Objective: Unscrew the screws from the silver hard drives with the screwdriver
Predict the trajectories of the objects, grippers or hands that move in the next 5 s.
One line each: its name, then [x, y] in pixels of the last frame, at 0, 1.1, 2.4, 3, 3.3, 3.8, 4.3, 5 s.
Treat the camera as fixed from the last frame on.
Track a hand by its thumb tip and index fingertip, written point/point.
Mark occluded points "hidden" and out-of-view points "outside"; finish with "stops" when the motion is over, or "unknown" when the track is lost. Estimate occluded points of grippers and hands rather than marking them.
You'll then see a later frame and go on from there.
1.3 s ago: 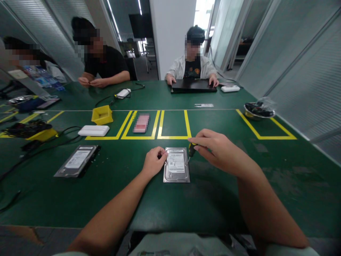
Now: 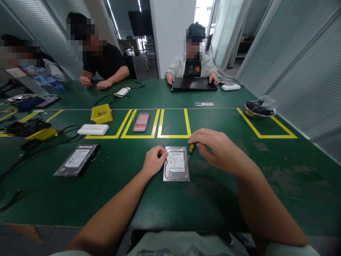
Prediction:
black and yellow screwdriver: [191, 150] [193, 151] [190, 151] [191, 151] [191, 151] [192, 153] [208, 145] [210, 147]
right hand: [199, 144]/[189, 145] [203, 144]/[190, 142] [186, 145]/[195, 144] [191, 149]/[190, 143] [190, 148]/[193, 145] [193, 149]/[197, 144] [209, 142]/[220, 143] [215, 145]/[220, 148]

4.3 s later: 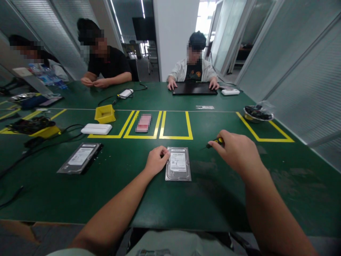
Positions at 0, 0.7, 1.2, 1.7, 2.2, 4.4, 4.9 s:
right hand: [211, 142]/[221, 143] [216, 146]/[221, 149] [216, 155]/[216, 152] [217, 154]/[218, 150] [216, 154]/[218, 149] [285, 163]/[284, 163] [285, 163]/[284, 163]

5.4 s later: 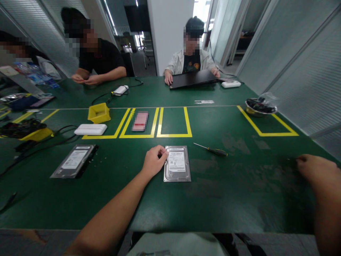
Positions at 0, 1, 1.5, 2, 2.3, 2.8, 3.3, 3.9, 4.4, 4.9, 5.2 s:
left hand: [166, 153]/[166, 155] [166, 153]/[165, 155] [166, 153]/[166, 155] [168, 153]/[167, 155] [180, 168]/[179, 164] [178, 168]/[181, 168] [172, 159]/[173, 158] [165, 153]/[165, 154] [164, 153]/[165, 153] [166, 152]/[165, 153] [167, 154]/[167, 154]
right hand: [298, 160]/[297, 159] [285, 156]/[286, 161] [241, 144]/[242, 145] [185, 159]/[185, 163] [183, 165]/[183, 168] [183, 166]/[182, 170] [181, 172]/[177, 167] [175, 183]/[177, 177] [177, 179]/[177, 173] [178, 175]/[177, 170] [178, 174]/[177, 169]

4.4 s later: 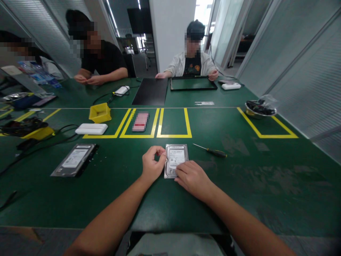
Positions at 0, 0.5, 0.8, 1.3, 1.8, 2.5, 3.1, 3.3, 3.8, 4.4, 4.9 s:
left hand: [164, 153]/[164, 153] [165, 152]/[165, 153] [166, 153]/[166, 154] [171, 156]/[172, 156] [168, 161]/[168, 162] [165, 160]/[166, 162] [165, 160]/[166, 162] [163, 159]/[165, 161] [165, 161]/[166, 163] [166, 163]/[167, 164] [166, 167]/[167, 169]

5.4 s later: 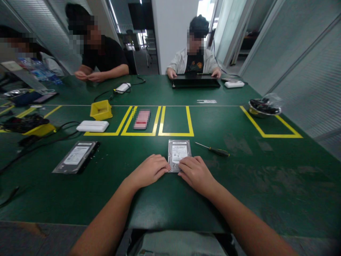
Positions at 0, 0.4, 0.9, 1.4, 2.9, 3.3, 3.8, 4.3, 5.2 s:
right hand: [180, 172]/[179, 168] [180, 173]/[179, 168] [180, 173]/[179, 168] [180, 172]/[179, 168] [180, 172]/[179, 167] [180, 172]/[179, 167] [180, 173]/[179, 167] [204, 151]/[204, 147] [219, 143]/[222, 137]

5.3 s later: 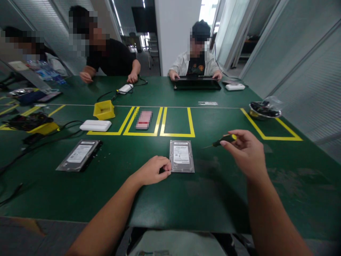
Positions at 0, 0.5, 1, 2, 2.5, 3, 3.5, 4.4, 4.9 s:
black and yellow screwdriver: [220, 142] [198, 150] [180, 158] [176, 155] [175, 156] [177, 158] [178, 160] [172, 162] [172, 162]
right hand: [222, 141]/[228, 133] [205, 148]/[202, 139] [183, 156]/[180, 148] [176, 154]/[173, 147] [178, 155]/[174, 149] [185, 159]/[179, 157] [186, 160]/[178, 160] [177, 162]/[168, 163] [174, 160]/[169, 159]

